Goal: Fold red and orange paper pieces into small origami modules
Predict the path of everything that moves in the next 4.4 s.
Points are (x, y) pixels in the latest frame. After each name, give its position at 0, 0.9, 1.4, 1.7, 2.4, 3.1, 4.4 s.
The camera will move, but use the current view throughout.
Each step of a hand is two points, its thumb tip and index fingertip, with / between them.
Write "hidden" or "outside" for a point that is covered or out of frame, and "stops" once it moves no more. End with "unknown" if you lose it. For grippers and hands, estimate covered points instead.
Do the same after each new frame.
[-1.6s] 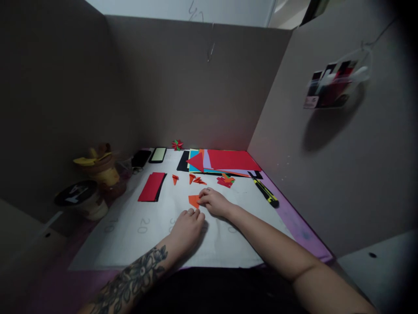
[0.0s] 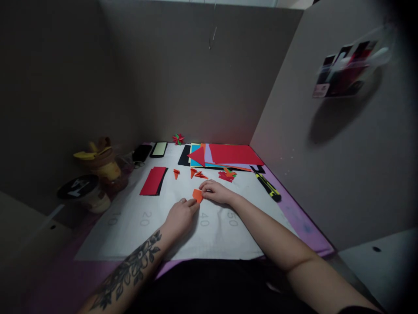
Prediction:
left hand: (189, 213)/(200, 208) (193, 213)/(200, 210) (193, 213)/(200, 209) (196, 209)/(202, 201) (200, 216)/(199, 213) (199, 213)/(199, 209) (189, 193)/(191, 185)
right hand: (203, 195)/(203, 197) (202, 192)/(202, 195) (201, 192)/(201, 194) (201, 192)/(201, 195) (202, 192)/(202, 191) (207, 189)/(200, 189) (207, 201)/(199, 201)

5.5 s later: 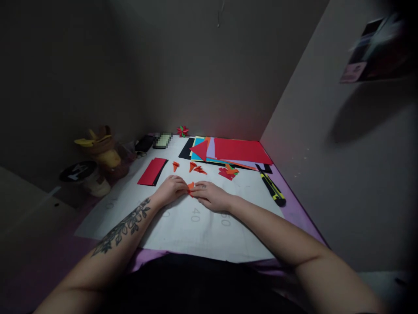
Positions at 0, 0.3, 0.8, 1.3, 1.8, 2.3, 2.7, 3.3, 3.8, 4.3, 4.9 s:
left hand: (188, 191)/(190, 192) (189, 188)/(189, 190) (190, 188)/(189, 191) (189, 188)/(188, 190) (189, 188)/(188, 189) (189, 187)/(186, 188) (185, 183)/(184, 177) (190, 192)/(182, 169) (181, 182)/(176, 170) (186, 183)/(185, 185) (192, 183)/(189, 175)
right hand: (199, 199)/(190, 196) (200, 201)/(192, 201) (199, 203)/(189, 197) (198, 203)/(191, 200) (199, 203)/(192, 200) (202, 205)/(192, 205) (201, 207)/(195, 206) (200, 209)/(198, 208) (200, 209)/(199, 209) (202, 186)/(201, 187) (197, 186)/(199, 191)

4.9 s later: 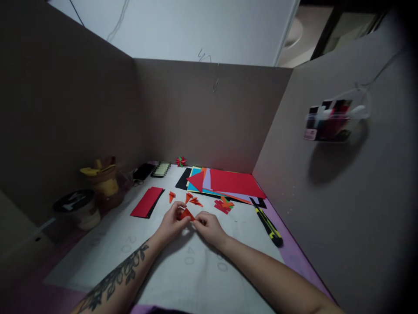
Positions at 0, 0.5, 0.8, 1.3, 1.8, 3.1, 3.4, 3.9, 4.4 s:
orange origami paper piece: (187, 215) (190, 216) (193, 222) (193, 223) (190, 219) stops
left hand: (190, 216)/(187, 208) (182, 217)/(186, 219) (188, 223)/(191, 225) (187, 223)/(191, 225) (188, 220)/(187, 221) (193, 222)/(193, 218) (194, 222)/(192, 217) (193, 220)/(192, 212) (191, 217)/(188, 211)
right hand: (195, 220)/(196, 226) (201, 219)/(198, 214) (200, 223)/(197, 221) (199, 226)/(196, 224) (199, 220)/(194, 220) (197, 221)/(194, 222) (198, 220)/(196, 220) stops

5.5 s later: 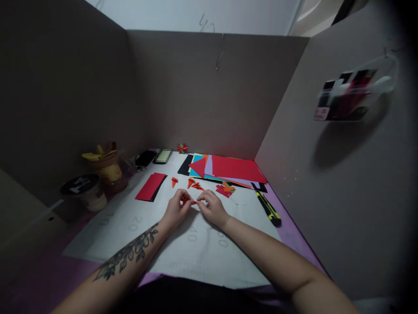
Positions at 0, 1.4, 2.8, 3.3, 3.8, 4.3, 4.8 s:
orange origami paper piece: (190, 201) (200, 202) (197, 197) (198, 196) (200, 196) (203, 198) (204, 199)
left hand: (191, 199)/(189, 198) (194, 205)/(195, 206) (194, 202)/(189, 199) stops
right hand: (200, 201)/(198, 203) (198, 205)/(198, 203) (198, 208)/(193, 205) (199, 202)/(196, 200) (200, 199)/(199, 201) (199, 201)/(204, 187) (199, 202)/(201, 189)

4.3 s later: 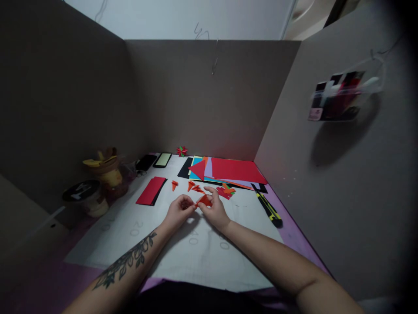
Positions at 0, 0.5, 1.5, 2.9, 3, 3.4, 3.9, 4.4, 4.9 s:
orange origami paper piece: (204, 201) (204, 202) (208, 199) (201, 202) (199, 196) (202, 197) (194, 201) (190, 204) (197, 208)
left hand: (197, 206)/(193, 205) (198, 205)/(192, 203) (194, 208)/(194, 206) (191, 205)/(192, 209) (191, 203)/(191, 207) (194, 207)/(194, 210) (193, 206)/(190, 195) (191, 207)/(191, 198) (193, 209)/(194, 208)
right hand: (200, 204)/(204, 190) (199, 205)/(202, 192) (202, 202)/(205, 192) (207, 191)/(212, 187) (205, 192)/(208, 188) (197, 201)/(197, 199) (195, 206)/(191, 203) (201, 206)/(197, 208) (202, 204)/(200, 200)

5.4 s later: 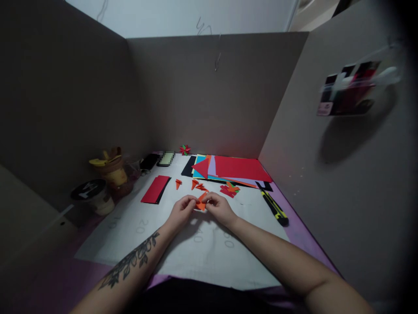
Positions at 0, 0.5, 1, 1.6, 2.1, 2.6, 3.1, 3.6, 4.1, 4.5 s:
orange origami paper piece: (201, 203) (202, 198) (203, 197) (201, 202) (201, 207) (189, 196) (198, 206) (195, 201) (199, 203) (203, 202)
left hand: (196, 201)/(198, 203) (197, 204)/(197, 204) (199, 204)/(199, 205) (200, 207)/(197, 194) (199, 206)/(197, 199) (191, 197)/(187, 191) (201, 207)/(199, 199) (196, 201)/(189, 192) (196, 201)/(193, 197) (196, 202)/(199, 201)
right hand: (207, 204)/(202, 203) (204, 203)/(204, 201) (203, 200)/(205, 199) (204, 201)/(210, 198) (202, 201)/(208, 198) (201, 203)/(207, 199) (203, 203)/(206, 198) (203, 201)/(205, 196) (204, 207)/(199, 202) (209, 202)/(202, 195)

